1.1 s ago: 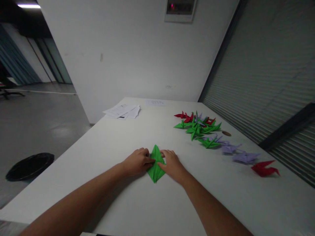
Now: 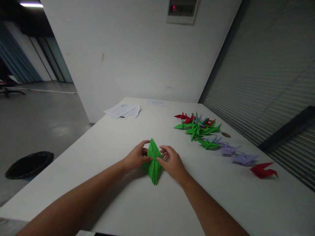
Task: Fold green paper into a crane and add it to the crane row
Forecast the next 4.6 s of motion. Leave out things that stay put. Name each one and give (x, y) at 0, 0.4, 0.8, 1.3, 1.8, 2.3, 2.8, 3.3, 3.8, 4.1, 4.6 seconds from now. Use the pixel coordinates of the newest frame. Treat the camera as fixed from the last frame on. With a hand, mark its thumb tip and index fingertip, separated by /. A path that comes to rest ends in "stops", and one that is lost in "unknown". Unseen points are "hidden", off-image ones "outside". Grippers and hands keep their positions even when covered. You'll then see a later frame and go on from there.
partly folded green origami paper: (154, 162) (154, 160) (161, 154) (154, 151) (154, 163) (156, 170) stops
left hand: (154, 160)/(152, 143) (155, 160)/(154, 147) (157, 159)/(154, 152) (153, 152)/(156, 150) (151, 159)/(151, 147) (150, 182)/(156, 163) (150, 180)/(153, 161) (148, 183)/(153, 161) (149, 185)/(153, 162) (147, 168)/(152, 160) (147, 163)/(151, 157)
right hand: (159, 159)/(159, 149) (157, 159)/(159, 162) (162, 155)/(162, 155) (155, 166)/(153, 153) (159, 162)/(157, 152) (161, 171)/(156, 164) (163, 185)/(156, 165) (161, 178)/(157, 169) (163, 172)/(158, 170) (163, 165)/(158, 166) (162, 165)/(157, 159)

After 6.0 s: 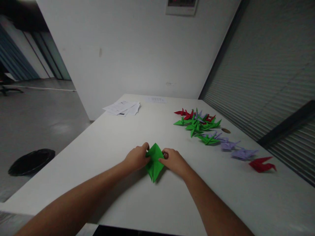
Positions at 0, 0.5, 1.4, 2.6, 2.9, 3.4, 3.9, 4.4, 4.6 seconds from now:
left hand: (147, 158)/(147, 151) (147, 158)/(148, 151) (150, 154)/(151, 151) (156, 179)/(154, 178) (156, 181)/(152, 181) (154, 179)/(151, 180) (150, 183)/(150, 181) (156, 171)/(162, 154) (155, 173)/(162, 161)

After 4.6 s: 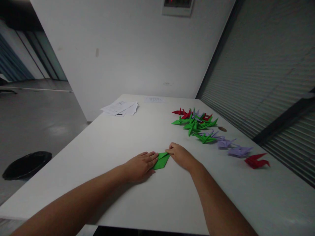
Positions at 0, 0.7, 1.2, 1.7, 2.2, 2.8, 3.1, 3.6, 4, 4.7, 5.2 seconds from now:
partly folded green origami paper: (159, 161) (155, 160) (155, 157) (154, 159) (153, 159) (151, 160) (151, 156) (153, 152) (154, 152) (156, 148) (156, 149)
left hand: (153, 172)/(160, 160) (154, 171)/(157, 155) (146, 176)/(157, 165) (142, 172)/(144, 175) (150, 159)/(152, 153) (150, 156)/(150, 150) (150, 152)/(146, 150) (150, 149)/(144, 149) (149, 150)/(146, 147) (156, 157)/(157, 150) (155, 154)/(159, 153)
right hand: (169, 152)/(168, 156) (154, 168)/(151, 152) (160, 161)/(161, 146) (163, 156)/(162, 146) (158, 160)/(155, 152) (162, 153)/(155, 150) (160, 150)/(163, 137) (156, 151)/(157, 152) (157, 150)/(159, 153) (153, 157)/(157, 155) (154, 157)/(160, 156)

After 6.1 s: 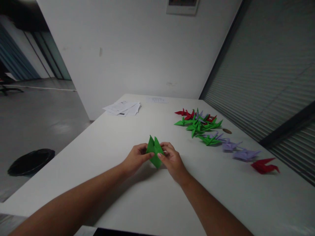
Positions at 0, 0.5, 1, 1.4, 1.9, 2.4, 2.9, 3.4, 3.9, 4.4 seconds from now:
partly folded green origami paper: (155, 153) (154, 156) (154, 155) (155, 158) (154, 160) (151, 157) (152, 159) (156, 157) stops
left hand: (155, 154)/(155, 151) (155, 155)/(152, 152) (154, 157)/(149, 155) (155, 155)/(150, 154) (157, 156)/(149, 146) (154, 153)/(146, 144) (156, 157)/(149, 147) (153, 152)/(149, 145) (152, 154)/(154, 148) (154, 157)/(150, 156)
right hand: (158, 153)/(157, 153) (155, 155)/(154, 154) (155, 154)/(155, 155) (156, 154)/(159, 156) (156, 155)/(161, 154) (159, 154)/(157, 153) (156, 159)/(160, 155) (158, 154)/(163, 149) (158, 153)/(163, 146) (158, 154)/(162, 146)

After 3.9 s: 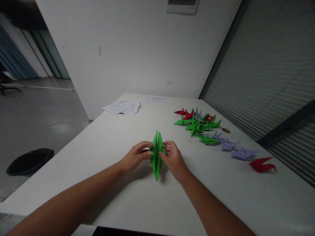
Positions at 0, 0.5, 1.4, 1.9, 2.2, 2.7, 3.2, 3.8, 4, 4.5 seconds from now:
partly folded green origami paper: (157, 155) (157, 156) (152, 154) (151, 151) (150, 149) (149, 147) (148, 147) (144, 142) stops
left hand: (152, 153)/(153, 147) (154, 156)/(150, 155) (155, 153)/(149, 144) (154, 151)/(147, 143) (153, 148)/(145, 142) (151, 147)/(144, 141) (152, 148)/(146, 141) (148, 144)/(144, 139) stops
right hand: (158, 152)/(163, 145) (157, 153)/(162, 145) (153, 154)/(154, 152) (151, 156)/(150, 159) (150, 157)/(151, 160) (152, 156)/(151, 158) (152, 156)/(153, 160) stops

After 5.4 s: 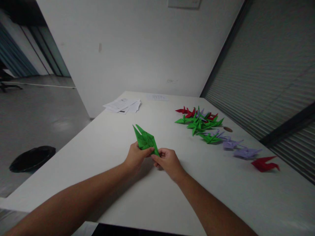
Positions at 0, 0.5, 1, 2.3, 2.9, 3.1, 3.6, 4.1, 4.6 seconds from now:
partly folded green origami paper: (147, 142) (146, 141) (148, 141) (146, 139) (147, 140) (146, 140) (144, 142) (144, 144) (152, 156)
left hand: (155, 149)/(150, 146) (154, 147)/(150, 145) (156, 151)/(151, 146) (153, 148)/(149, 141) (155, 152)/(150, 143) (156, 151)/(148, 143) (149, 143)/(144, 139) (147, 140)/(142, 138) (157, 154)/(152, 149)
right hand: (150, 155)/(154, 158) (152, 153)/(155, 159) (153, 152)/(155, 158) (155, 152)/(155, 158) (154, 152)/(157, 158) (152, 153)/(155, 159) (151, 156)/(155, 161) stops

